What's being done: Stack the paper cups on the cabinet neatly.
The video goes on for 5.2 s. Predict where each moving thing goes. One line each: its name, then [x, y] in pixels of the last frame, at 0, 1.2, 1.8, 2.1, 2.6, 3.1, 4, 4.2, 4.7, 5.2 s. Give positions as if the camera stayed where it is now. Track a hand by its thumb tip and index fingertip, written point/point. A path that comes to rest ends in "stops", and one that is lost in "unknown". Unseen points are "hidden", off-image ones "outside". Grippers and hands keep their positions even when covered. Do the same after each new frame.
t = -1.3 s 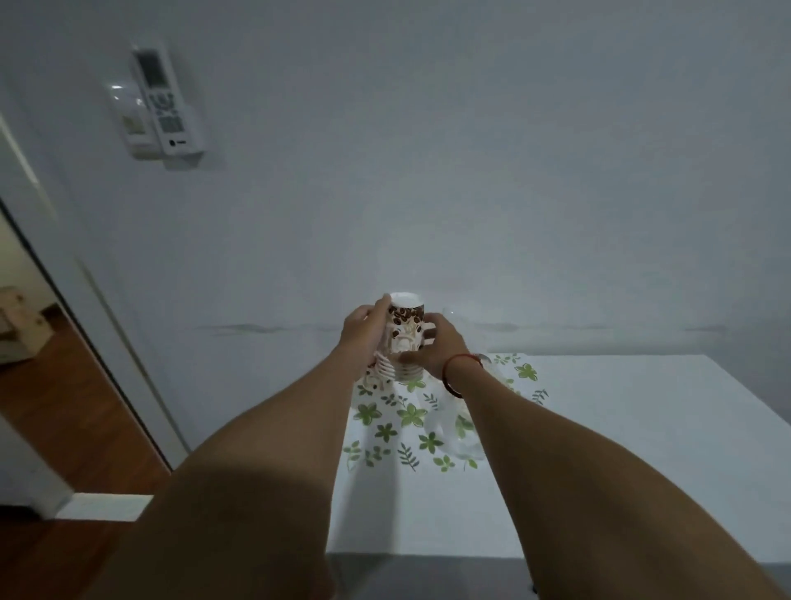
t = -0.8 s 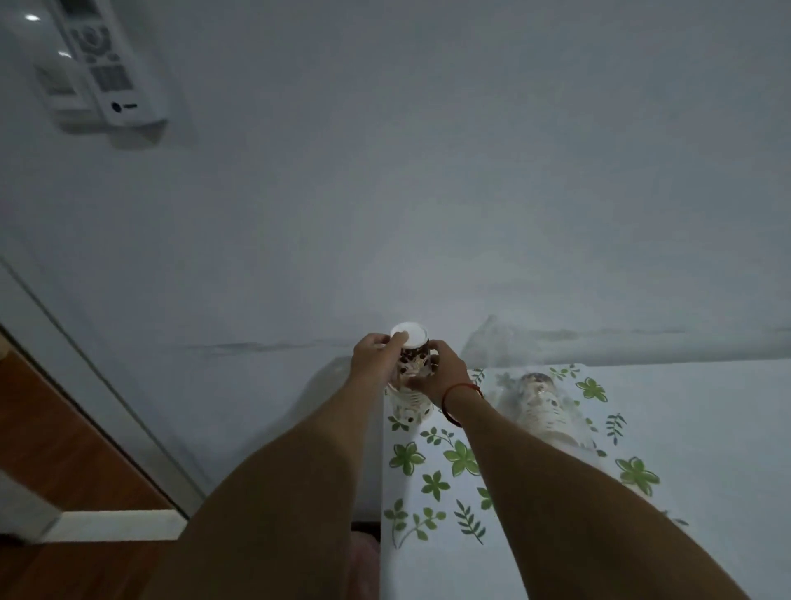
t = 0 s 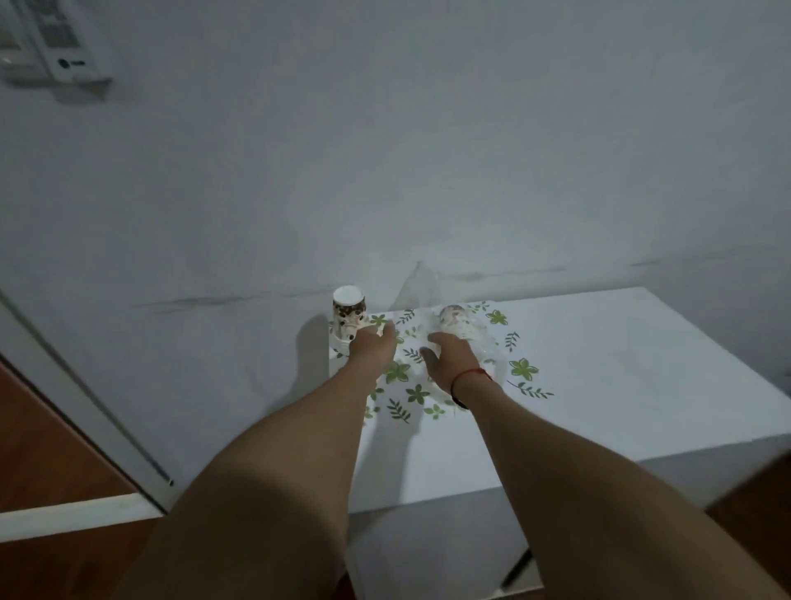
stack of patterned paper cups: [456, 325] [456, 325] [453, 315] [461, 330] [489, 332] [490, 342] [488, 364] [493, 371] [405, 287] [349, 284]
clear plastic wrapping: [439, 309] [445, 300] [447, 296] [450, 299] [484, 295] [466, 304] [485, 304] stops
left hand: [388, 318]/[378, 329] [440, 334]/[447, 328] [432, 329]/[432, 315] [427, 327]/[427, 320] [475, 335]/[478, 340] [445, 327]/[438, 341] [476, 353]/[479, 359] [478, 353]/[490, 366] [391, 241]/[400, 267] [344, 257]/[347, 270]
right hand: [422, 349]/[430, 337] [477, 333]/[474, 302] [474, 321]/[471, 308] [487, 328]/[474, 327] [514, 335]/[499, 336] [520, 332]/[507, 329] [487, 362]/[503, 346] [488, 383]/[493, 367] [399, 309]/[415, 265] [343, 300]/[359, 272]

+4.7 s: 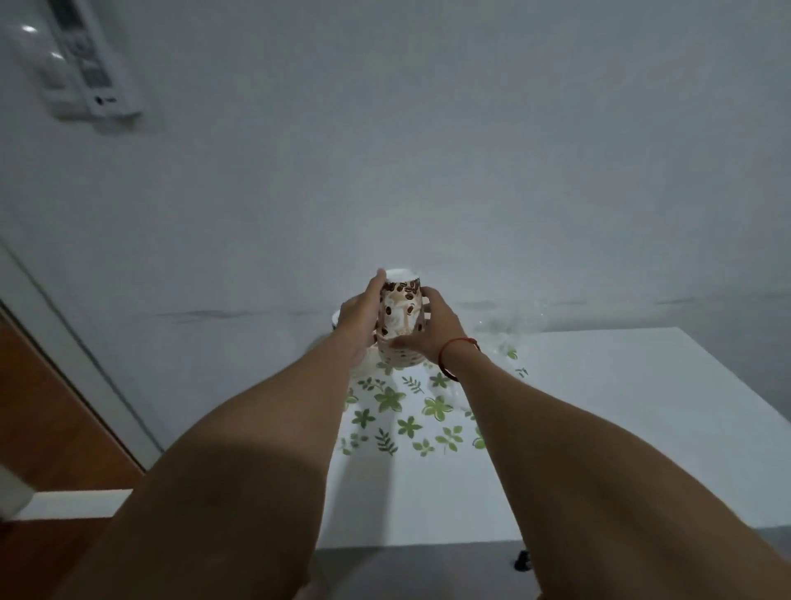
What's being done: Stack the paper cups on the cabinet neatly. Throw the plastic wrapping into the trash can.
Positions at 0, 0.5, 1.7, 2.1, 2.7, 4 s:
stack of patterned paper cups: [400, 318] [353, 309] [362, 320] [362, 320] [362, 320] hidden
clear plastic wrapping: [497, 340] [497, 340] [497, 340] [430, 417] [257, 415] [269, 518]
left hand: [385, 271]/[396, 297] [347, 282]/[351, 294] [443, 364]/[412, 373] [377, 409]/[356, 386] [228, 376]/[234, 376] [268, 514]/[263, 521]
right hand: [388, 341]/[413, 295] [342, 326]/[363, 298] [469, 392]/[460, 391] [465, 388]/[512, 381] [276, 379]/[274, 394] [278, 475]/[282, 461]

